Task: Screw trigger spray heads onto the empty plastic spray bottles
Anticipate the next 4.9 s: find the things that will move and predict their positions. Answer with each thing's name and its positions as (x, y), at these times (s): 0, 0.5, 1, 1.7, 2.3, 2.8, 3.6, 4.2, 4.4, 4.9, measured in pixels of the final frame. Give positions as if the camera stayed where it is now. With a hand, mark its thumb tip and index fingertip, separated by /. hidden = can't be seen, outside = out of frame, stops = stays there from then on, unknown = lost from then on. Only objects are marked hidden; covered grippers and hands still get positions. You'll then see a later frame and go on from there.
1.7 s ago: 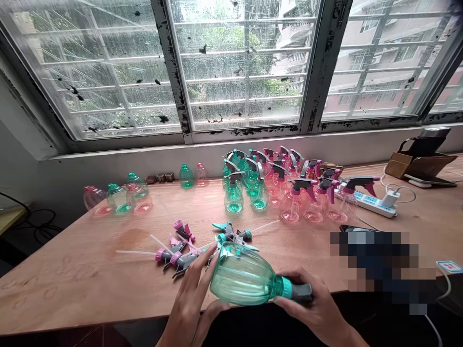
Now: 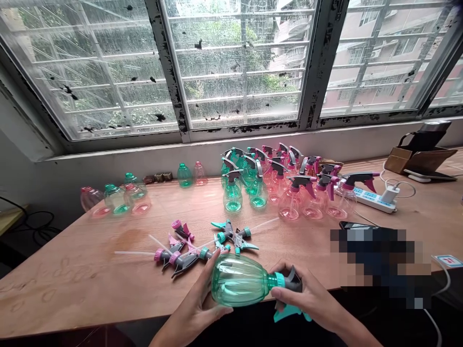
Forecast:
green spray bottle with trigger head: (248, 282) (250, 275) (247, 269) (246, 264) (250, 285) (249, 279) (250, 279) (242, 307) (243, 309) (255, 200)
left hand: (229, 310)/(218, 250) (231, 300)/(219, 246) (233, 294)/(221, 240) (238, 281)/(218, 237) (237, 316)/(222, 257) (210, 297)/(216, 284) (225, 316)/(216, 266) (212, 337)/(218, 256) outside/(215, 269) (258, 260)/(248, 223)
right hand: (270, 290)/(271, 282) (272, 276)/(273, 270) (270, 270)/(274, 265) (269, 267)/(268, 262) (271, 273)/(273, 295) (275, 274)/(274, 298) (273, 298)/(273, 283) (273, 340)/(266, 311) (273, 337)/(271, 304) (267, 200)/(274, 188)

